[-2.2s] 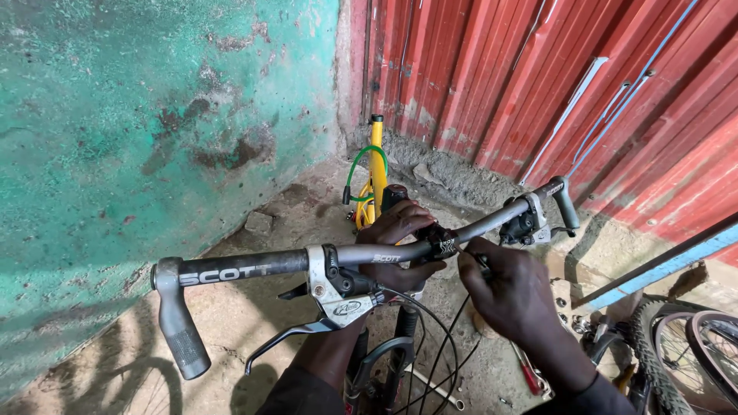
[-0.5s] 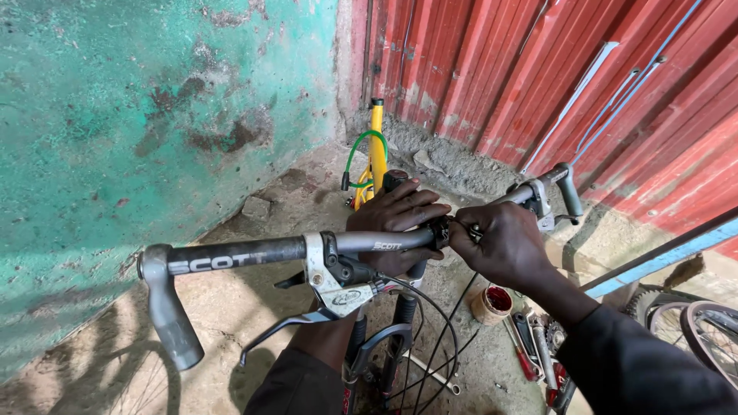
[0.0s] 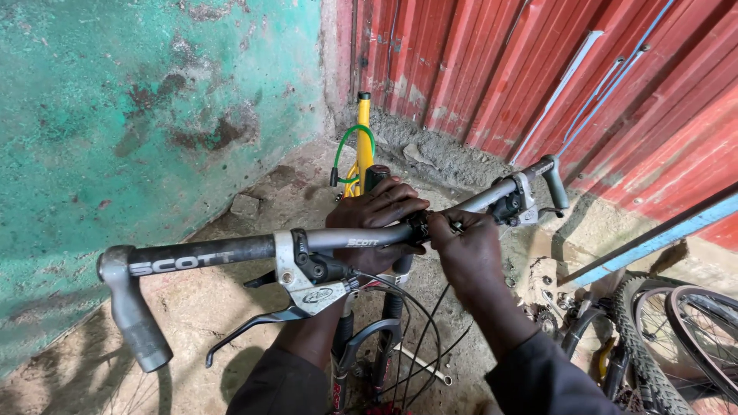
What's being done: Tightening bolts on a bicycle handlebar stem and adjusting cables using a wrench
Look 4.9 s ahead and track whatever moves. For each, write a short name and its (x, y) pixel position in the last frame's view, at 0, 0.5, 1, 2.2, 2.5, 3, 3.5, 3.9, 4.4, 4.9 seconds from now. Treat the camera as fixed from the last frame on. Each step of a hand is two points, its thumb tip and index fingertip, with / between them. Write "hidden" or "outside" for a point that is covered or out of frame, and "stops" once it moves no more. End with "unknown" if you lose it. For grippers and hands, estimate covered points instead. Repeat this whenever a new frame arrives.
yellow bicycle frame with Scott handlebar: (417, 228) (417, 225) (417, 225) (403, 219) (402, 221) (403, 226) (400, 224) (402, 224) (407, 219) (411, 221)
folding hex key multi-tool: (455, 227) (471, 255) (451, 257) (436, 235) (435, 238) (439, 250) (423, 263) (427, 257) (433, 249) (429, 258)
left hand: (422, 253)/(427, 207) (420, 247)/(424, 206) (418, 241)/(424, 207) (405, 236)/(407, 197) (404, 238)/(402, 200) (410, 243)/(402, 212) (413, 247)/(397, 206) (409, 244)/(401, 207) (421, 228)/(403, 203) (409, 225)/(391, 204)
right hand: (434, 216)/(428, 236) (447, 251)/(467, 267) (432, 250)/(452, 266) (416, 231)/(419, 248) (414, 232)/(420, 254) (419, 239)/(412, 268) (401, 252)/(414, 265) (407, 249)/(417, 262) (408, 243)/(415, 266) (425, 245)/(419, 251)

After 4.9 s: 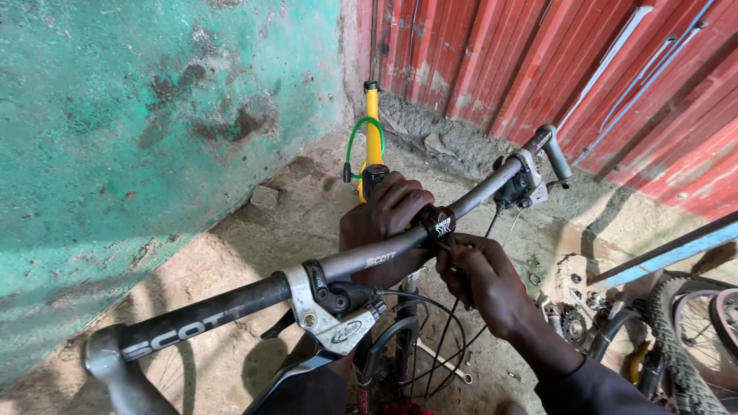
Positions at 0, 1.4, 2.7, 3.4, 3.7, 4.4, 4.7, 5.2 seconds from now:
folding hex key multi-tool: (455, 263) (449, 268) (458, 259) (459, 255) (459, 252) (491, 268) (468, 236) (465, 240)
left hand: (435, 229)/(416, 205) (451, 232)/(426, 211) (438, 235)/(425, 209) (432, 231)/(425, 208) (434, 231)/(426, 211) (446, 240)/(429, 211) (446, 241)/(431, 210) (442, 234)/(430, 209)
right hand: (451, 250)/(444, 254) (445, 250)/(448, 281) (441, 260)/(433, 253) (422, 262)/(442, 270) (432, 252)/(464, 269) (459, 257)/(469, 274) (447, 229)/(441, 235) (443, 234)/(437, 234)

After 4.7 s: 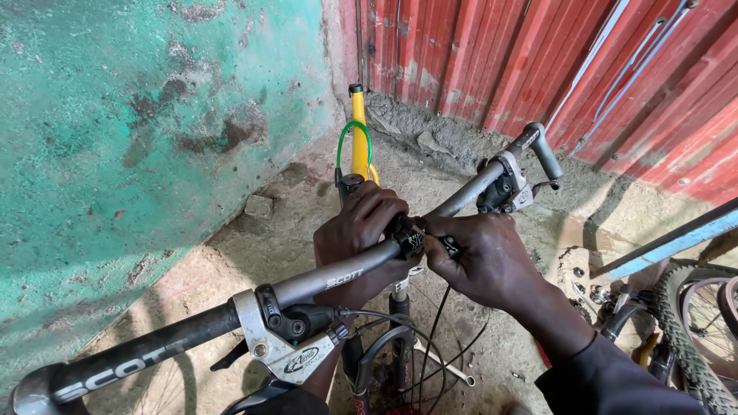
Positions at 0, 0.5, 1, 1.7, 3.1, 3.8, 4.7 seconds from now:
folding hex key multi-tool: (449, 244) (447, 247) (444, 228) (446, 238) (444, 273) (440, 260) (442, 272)
left hand: (425, 251)/(408, 220) (422, 243)/(407, 219) (424, 229)/(402, 221) (430, 253)/(404, 222) (414, 244)/(405, 220) (410, 239)/(405, 220) (416, 222)/(407, 214)
right hand: (426, 238)/(421, 244) (423, 243)/(419, 242) (415, 228)/(416, 246) (416, 237)/(418, 261) (420, 269)/(440, 277) (419, 254)/(436, 285) (413, 270)/(428, 293)

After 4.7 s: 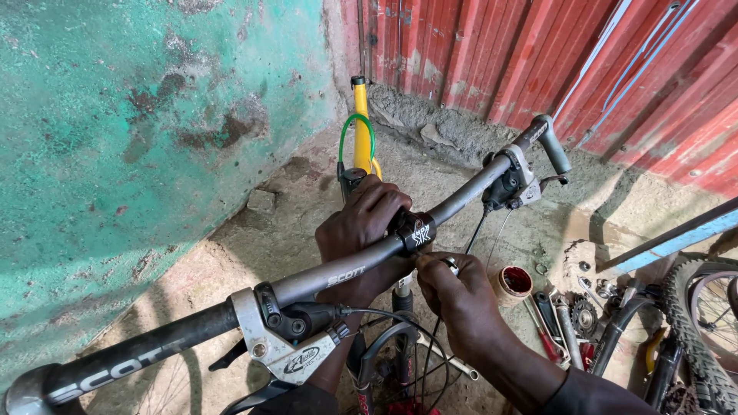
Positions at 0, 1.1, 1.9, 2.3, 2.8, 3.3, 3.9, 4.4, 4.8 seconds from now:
folding hex key multi-tool: (449, 265) (456, 259) (451, 251) (445, 259) (427, 272) (458, 280) (451, 266) (447, 256) (442, 256)
left hand: (423, 215)/(413, 206) (415, 233)/(405, 216) (420, 240)/(404, 213) (424, 232)/(402, 213) (425, 238)/(407, 215) (423, 234)/(405, 214) (419, 227)/(408, 209) (423, 218)/(406, 198) (397, 230)/(382, 215)
right hand: (419, 263)/(434, 287) (433, 253)/(431, 264) (426, 241)/(424, 281) (420, 263)/(443, 291) (427, 260)/(430, 287) (457, 290)/(461, 318) (438, 263)/(433, 282) (425, 243)/(441, 278) (424, 249)/(413, 283)

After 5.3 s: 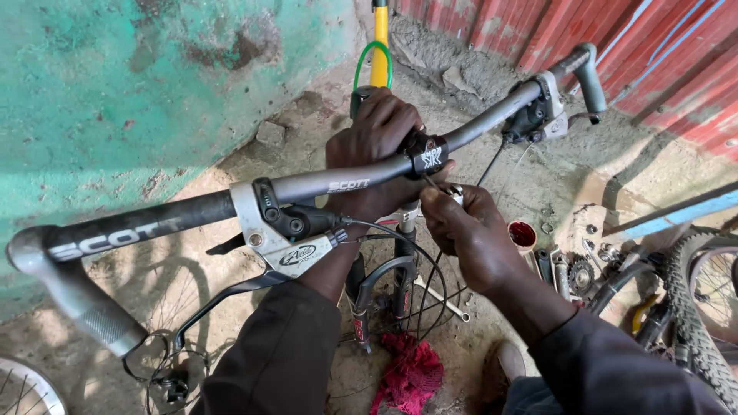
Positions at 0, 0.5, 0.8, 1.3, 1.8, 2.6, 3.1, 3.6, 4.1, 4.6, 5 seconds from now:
yellow bicycle frame with Scott handlebar: (428, 156) (400, 154) (404, 168) (403, 175) (412, 171) (396, 143) (470, 131) (502, 123) (531, 121) (529, 136) (427, 178)
folding hex key multi-tool: (452, 195) (463, 188) (460, 154) (441, 169) (448, 165) (448, 237) (531, 232) (565, 188) (601, 206) (516, 215) outside
left hand: (443, 199)/(417, 169) (425, 176)/(392, 137) (425, 198)/(412, 138) (308, 283)/(285, 231) (195, 228)/(195, 192) (394, 294)/(309, 222) (463, 339)/(469, 219) (569, 289)/(576, 204) (547, 321)/(547, 157) (335, 193)/(453, 199) (191, 143)/(288, 184)
right hand: (423, 191)/(439, 227) (443, 153)/(435, 202) (419, 146)/(429, 130) (413, 182)/(426, 154) (400, 200)/(423, 149) (388, 241)/(371, 221) (486, 215)/(453, 218) (537, 165)/(522, 170) (561, 178)/(528, 190) (471, 198)/(466, 204) outside

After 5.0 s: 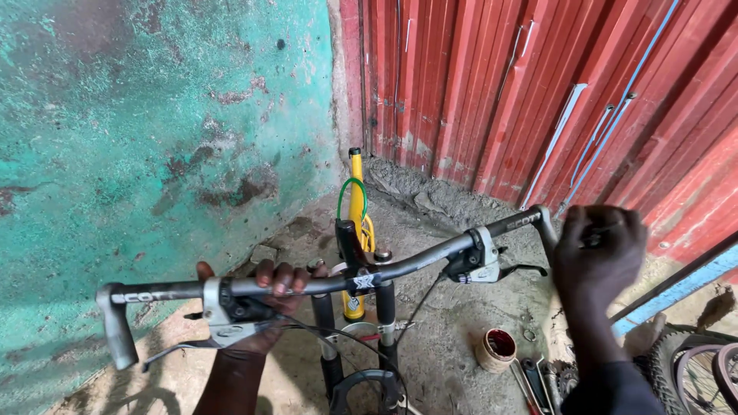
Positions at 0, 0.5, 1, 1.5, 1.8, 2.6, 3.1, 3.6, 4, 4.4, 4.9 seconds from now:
yellow bicycle frame with Scott handlebar: (361, 280) (361, 278) (365, 280) (296, 258) (274, 268) (265, 266) (307, 271) (326, 275) stops
folding hex key multi-tool: (594, 236) (572, 226) (613, 239) (551, 237) (537, 255) (516, 304) (558, 254) (433, 350) (374, 316) hidden hidden
left hand: (200, 264)/(261, 288) (224, 287)/(265, 284) (193, 306)/(268, 257) (133, 262)/(224, 225) (171, 252)/(197, 239) (369, 341)/(363, 294) (186, 327)/(187, 318) (319, 396)/(309, 362) (315, 411)/(311, 383) (285, 334)/(280, 302) (305, 311)/(299, 303)
right hand: (577, 210)/(585, 225) (537, 217)/(535, 213) (575, 216)/(585, 235) (514, 213)/(525, 233) (501, 226)/(511, 256) (466, 293)/(484, 317) (527, 235)/(531, 256) (419, 335)/(418, 339) (350, 311)/(358, 299) (353, 312)/(354, 313) (352, 336)/(363, 332)

